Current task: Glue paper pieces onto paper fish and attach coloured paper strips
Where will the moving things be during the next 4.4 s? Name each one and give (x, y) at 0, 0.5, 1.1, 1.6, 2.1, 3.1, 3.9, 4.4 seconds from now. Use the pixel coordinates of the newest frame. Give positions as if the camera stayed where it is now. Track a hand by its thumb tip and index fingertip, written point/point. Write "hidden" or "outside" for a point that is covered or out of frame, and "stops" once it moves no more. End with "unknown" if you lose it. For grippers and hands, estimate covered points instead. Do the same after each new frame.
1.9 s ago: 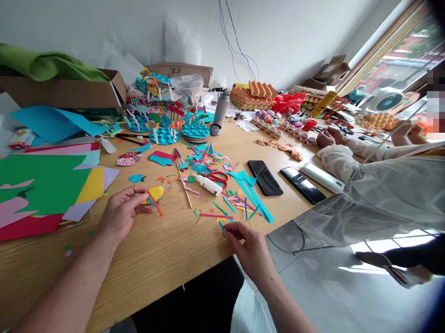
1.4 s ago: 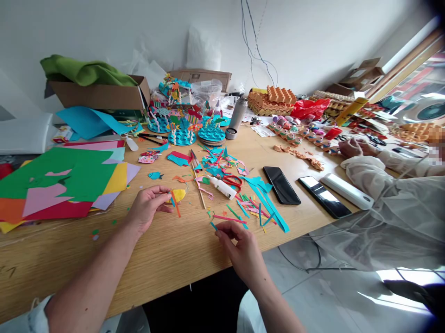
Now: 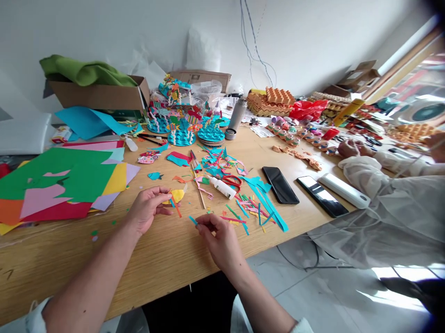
yellow paper fish: (177, 196) (176, 195) (176, 195) (177, 195) (177, 195) (167, 186) stops
short blue paper strip: (193, 220) (187, 227) stops
green paper strip: (234, 213) (234, 213) (234, 213) (231, 207) (229, 201) (164, 188) hidden hidden
left hand: (176, 196)/(171, 192) (175, 196)/(171, 192) (176, 196)/(172, 192) (176, 196)/(172, 193) (175, 195)/(172, 193) (164, 187)/(165, 187) (161, 186)/(161, 183) (159, 185)/(158, 182)
right hand: (200, 227)/(194, 226) (194, 226)/(189, 227) (197, 228)/(193, 232) (235, 208)/(235, 212) (232, 205)/(233, 211) (168, 190)/(172, 195) (167, 188)/(176, 194) (170, 191)/(176, 196)

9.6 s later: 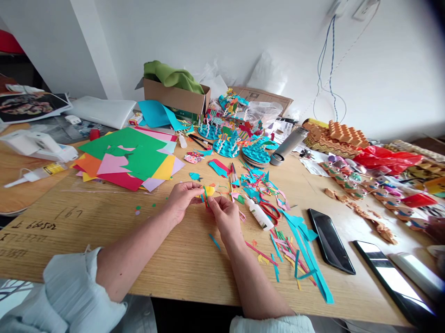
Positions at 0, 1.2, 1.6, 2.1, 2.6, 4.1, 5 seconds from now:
right hand: (207, 196)/(208, 208) (205, 200)/(210, 207) (205, 200)/(210, 207) (206, 198)/(210, 207) (206, 199)/(208, 208) (206, 200)/(211, 210) (210, 269)/(214, 244)

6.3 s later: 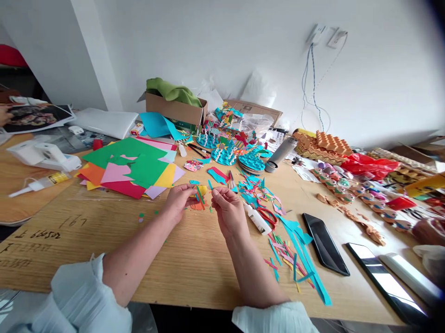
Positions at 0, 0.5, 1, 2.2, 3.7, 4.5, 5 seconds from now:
short blue paper strip: (211, 186) (204, 192) (205, 193) (202, 196) (200, 202) stops
right hand: (214, 190)/(216, 192) (206, 196)/(208, 199) (207, 196)/(210, 199) (204, 198)/(208, 201) (203, 197)/(204, 204) stops

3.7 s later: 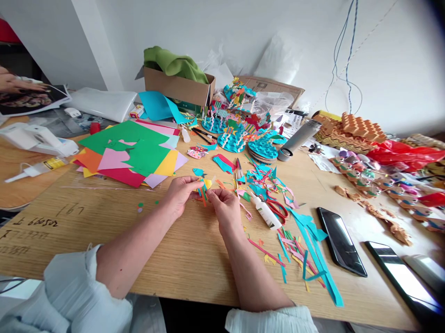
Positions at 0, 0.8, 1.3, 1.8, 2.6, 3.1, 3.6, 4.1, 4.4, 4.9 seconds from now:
right hand: (206, 188)/(207, 196) (205, 191)/(208, 198) (206, 191)/(208, 198) (206, 190)/(207, 198) (206, 191)/(207, 200) (206, 191)/(207, 199) (206, 191)/(208, 199) (205, 192)/(205, 196) (213, 186)/(211, 194) (287, 238)/(278, 237)

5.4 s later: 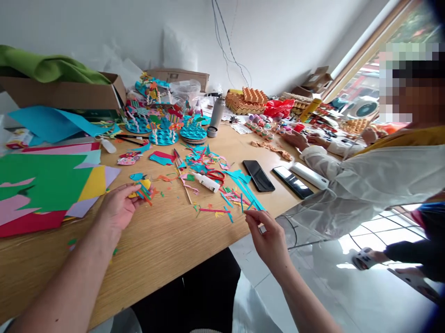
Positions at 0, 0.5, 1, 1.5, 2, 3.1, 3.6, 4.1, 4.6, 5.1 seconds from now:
thin yellow paper strip: hidden hidden hidden hidden hidden hidden hidden (154, 176) (149, 181) (145, 184)
right hand: (246, 216)/(242, 214) (238, 200)/(230, 198) (240, 191)/(240, 194) (238, 190)/(240, 194) (245, 181)/(243, 183) (229, 182)/(230, 184) (235, 176)/(234, 179) (158, 180)/(161, 181) (151, 181)/(156, 184) (152, 186)/(154, 179)

